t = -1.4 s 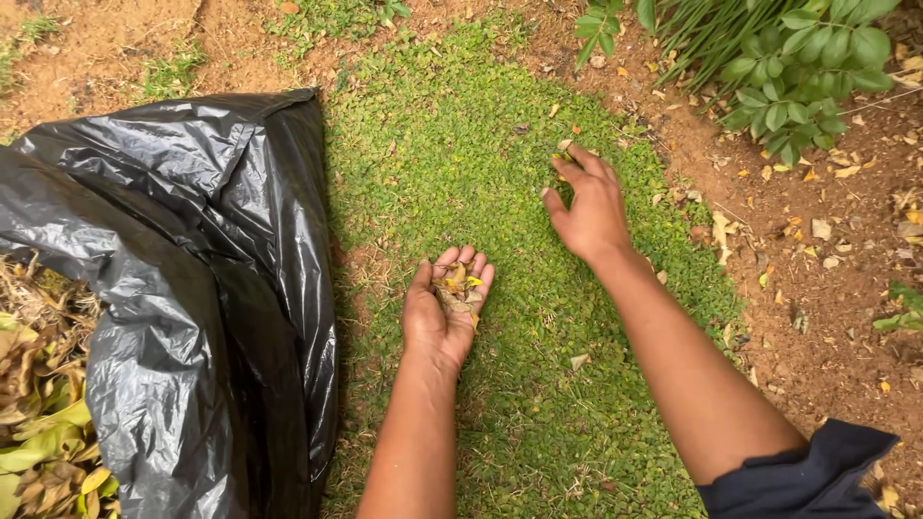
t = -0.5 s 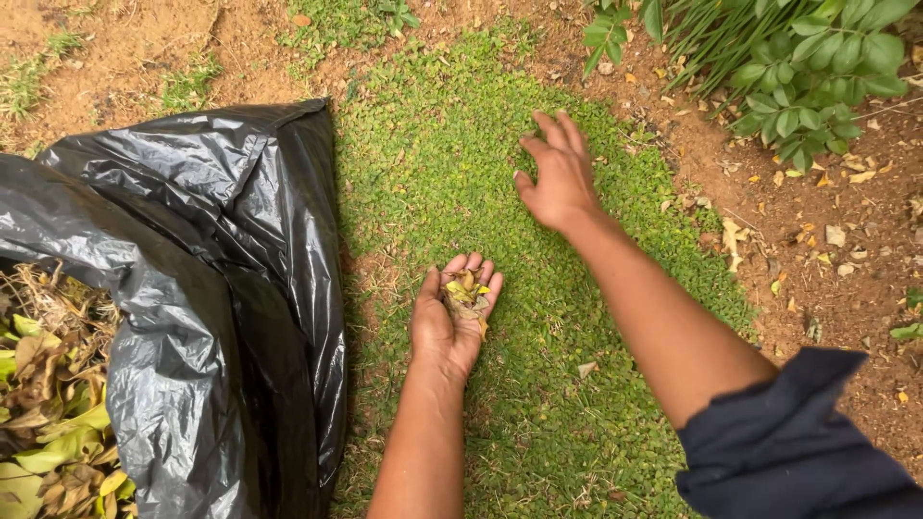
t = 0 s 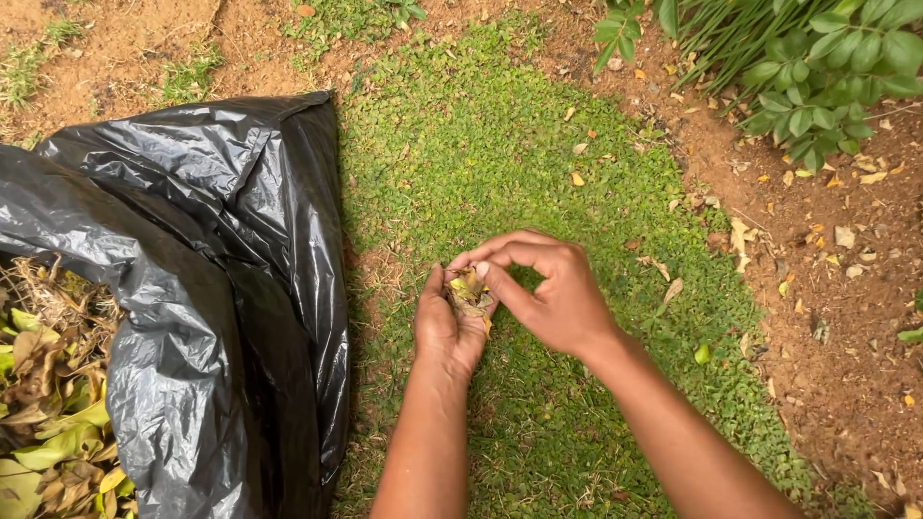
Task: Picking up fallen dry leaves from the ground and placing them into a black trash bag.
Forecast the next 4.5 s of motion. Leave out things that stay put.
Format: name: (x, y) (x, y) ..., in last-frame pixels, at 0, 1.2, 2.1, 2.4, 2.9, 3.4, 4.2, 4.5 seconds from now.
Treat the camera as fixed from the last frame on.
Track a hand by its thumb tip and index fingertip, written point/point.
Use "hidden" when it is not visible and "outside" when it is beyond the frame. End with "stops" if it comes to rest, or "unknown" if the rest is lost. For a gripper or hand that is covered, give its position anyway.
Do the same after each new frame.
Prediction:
right hand: (489, 262)/(483, 261) (596, 154)/(594, 127) (593, 141)/(594, 136) (585, 149)/(586, 142) (491, 274)/(486, 269) (565, 249)/(551, 244) (574, 188)/(577, 184) (594, 160)/(595, 155)

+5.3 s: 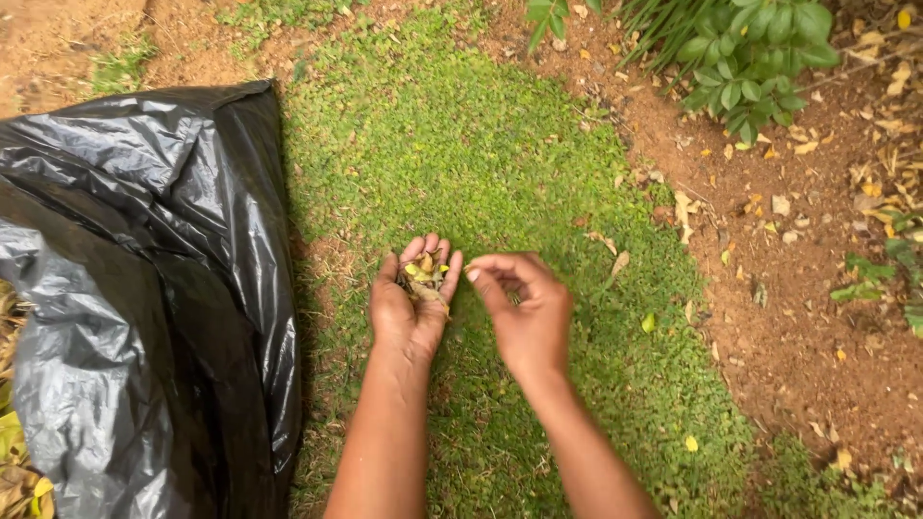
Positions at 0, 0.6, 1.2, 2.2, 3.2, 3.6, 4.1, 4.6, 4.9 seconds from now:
handful of dry leaves: (425, 277) (493, 308) (515, 319) (543, 321) (493, 308) (499, 316) (518, 317) (512, 319) (521, 322)
left hand: (389, 257)/(421, 238) (461, 275)/(490, 261) (481, 288)/(514, 272) (508, 292)/(546, 277) (460, 279)/(487, 278) (468, 285)/(494, 285) (490, 287)/(522, 282) (482, 287)/(510, 281) (491, 289)/(520, 285)
right hand: (473, 273)/(473, 265) (598, 279)/(601, 261) (568, 303)/(570, 292) (607, 335)/(598, 315) (546, 358)/(559, 349) (566, 346)/(571, 344) (562, 348)/(554, 324) (630, 342)/(651, 322) (638, 326)/(642, 320)

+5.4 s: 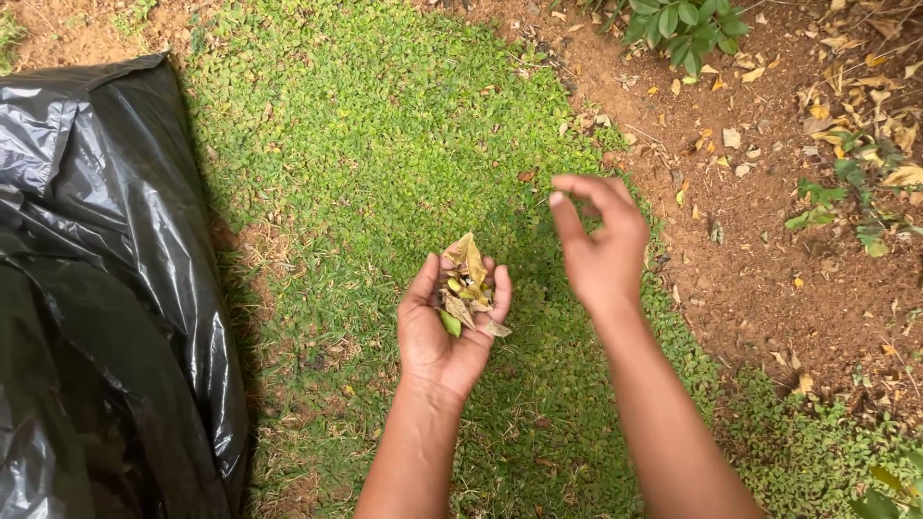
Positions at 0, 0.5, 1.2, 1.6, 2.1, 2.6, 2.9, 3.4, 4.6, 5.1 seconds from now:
handful of dry leaves: (466, 287) (457, 286) (460, 288) (460, 285) (469, 282) (465, 280) (467, 278) (455, 281) (538, 331) (534, 322)
left hand: (431, 257)/(456, 251) (421, 259)/(448, 252) (425, 261)/(451, 251) (422, 257)/(451, 244) (434, 256)/(456, 253) (428, 254)/(453, 245) (432, 255)/(460, 244) (418, 253)/(442, 250) (512, 291)/(541, 291) (507, 285)/(540, 280)
right hand: (557, 199)/(557, 178) (514, 213)/(514, 204) (573, 137)/(585, 135) (528, 210)/(529, 208) (602, 146)/(602, 123) (567, 178)/(556, 160) (509, 293)/(506, 310) (523, 177)/(544, 143) (655, 401)/(662, 390) (662, 394)/(672, 382)

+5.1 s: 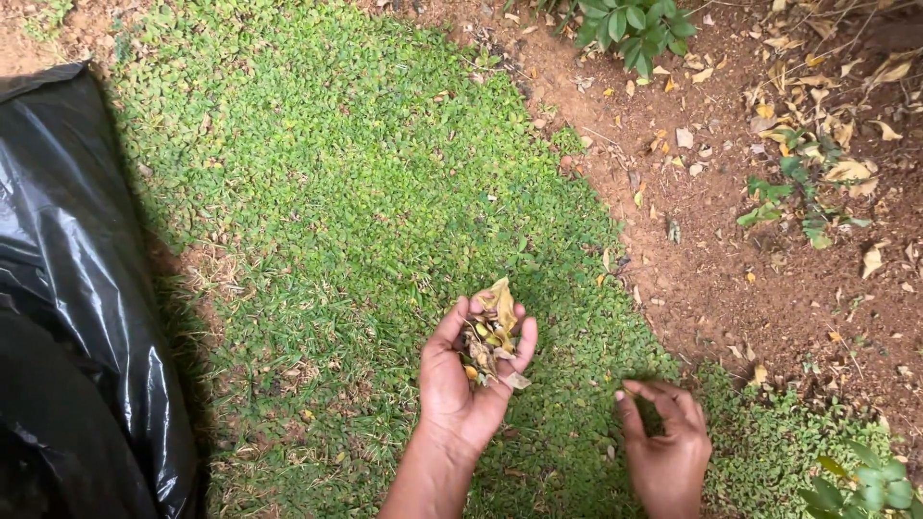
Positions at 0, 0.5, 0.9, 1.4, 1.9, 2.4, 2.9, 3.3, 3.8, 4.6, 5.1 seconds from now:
black trash bag: (81, 303) (81, 303) (81, 303) (81, 303) (81, 303) (81, 303) (81, 303) (126, 409) outside outside outside
handful of dry leaves: (490, 336) (421, 255) (36, 92) hidden hidden hidden hidden hidden hidden hidden hidden
left hand: (459, 301)/(492, 294) (374, 225)/(402, 210) outside unknown
right hand: (620, 397)/(629, 384) (486, 268)/(485, 253) outside unknown

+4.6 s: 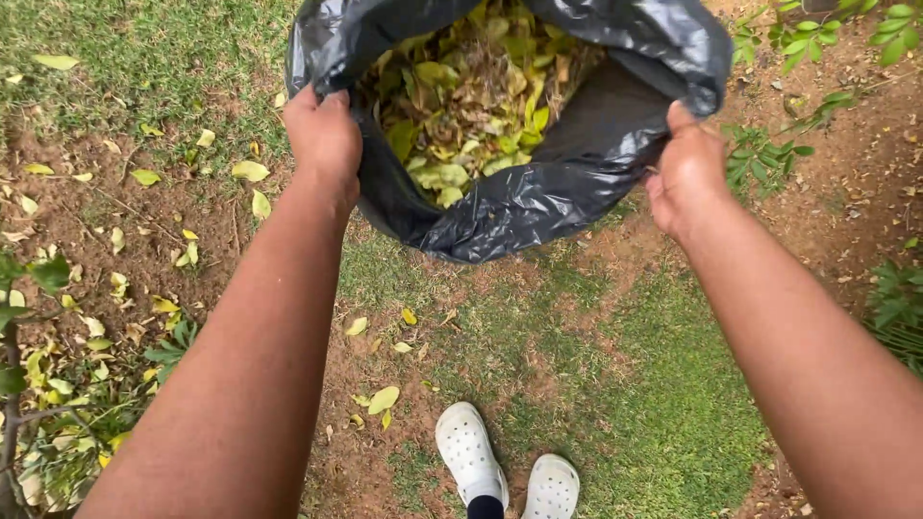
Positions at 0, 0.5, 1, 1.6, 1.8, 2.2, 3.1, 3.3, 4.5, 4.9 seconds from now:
black trash bag: (498, 108) (478, 127) (487, 166) (487, 166) (487, 166) (487, 166) (487, 166) (487, 166) hidden hidden
left hand: (343, 95)/(353, 89) (401, 178)/(389, 161) (461, 288)/(461, 278) (432, 420)/(429, 406) (416, 428)/(411, 415) (364, 432)/(359, 423) (404, 433)/(405, 420) (413, 434)/(416, 421) (462, 398)/(461, 391) (467, 380)/(460, 366)
right hand: (680, 100)/(660, 115) (622, 199)/(608, 188) (504, 312)/(492, 308) (473, 415)/(463, 411) (447, 417)/(438, 416) (400, 405)/(392, 405) (486, 377)/(477, 378) (496, 398)/(485, 394) (505, 414)/(498, 405) (497, 406)/(492, 398)

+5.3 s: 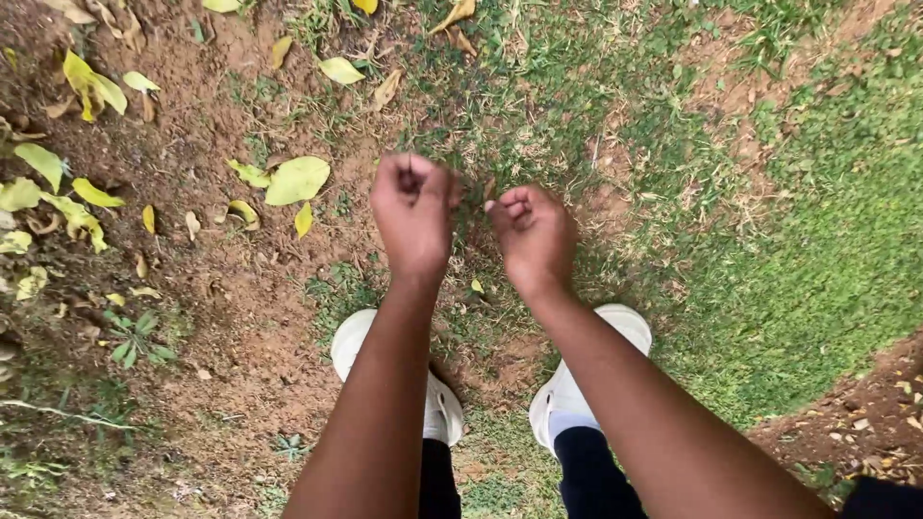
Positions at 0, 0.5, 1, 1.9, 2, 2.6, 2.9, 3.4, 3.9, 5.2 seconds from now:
small bunch of leaf scraps: hidden (443, 215) (452, 239) (422, 273) (422, 272) (443, 297) (420, 301) (416, 312) (358, 274) (375, 300)
left hand: (442, 170)/(432, 169) (430, 191)/(451, 193) (441, 200)/(464, 213) (415, 243)/(433, 254) (417, 244)/(433, 253) (430, 263)/(455, 277) (409, 269)/(429, 285) (404, 281)/(427, 283) (343, 242)/(365, 250) (360, 269)/(384, 279)
right hand: (494, 208)/(499, 209) (494, 196)/(495, 196) (510, 259)/(504, 249) (479, 301)/(482, 291) (479, 301)/(484, 291) (486, 317)/(473, 308) (488, 328)/(487, 309) (467, 314)/(467, 306) (432, 309)/(436, 312) (435, 310)/(436, 312)

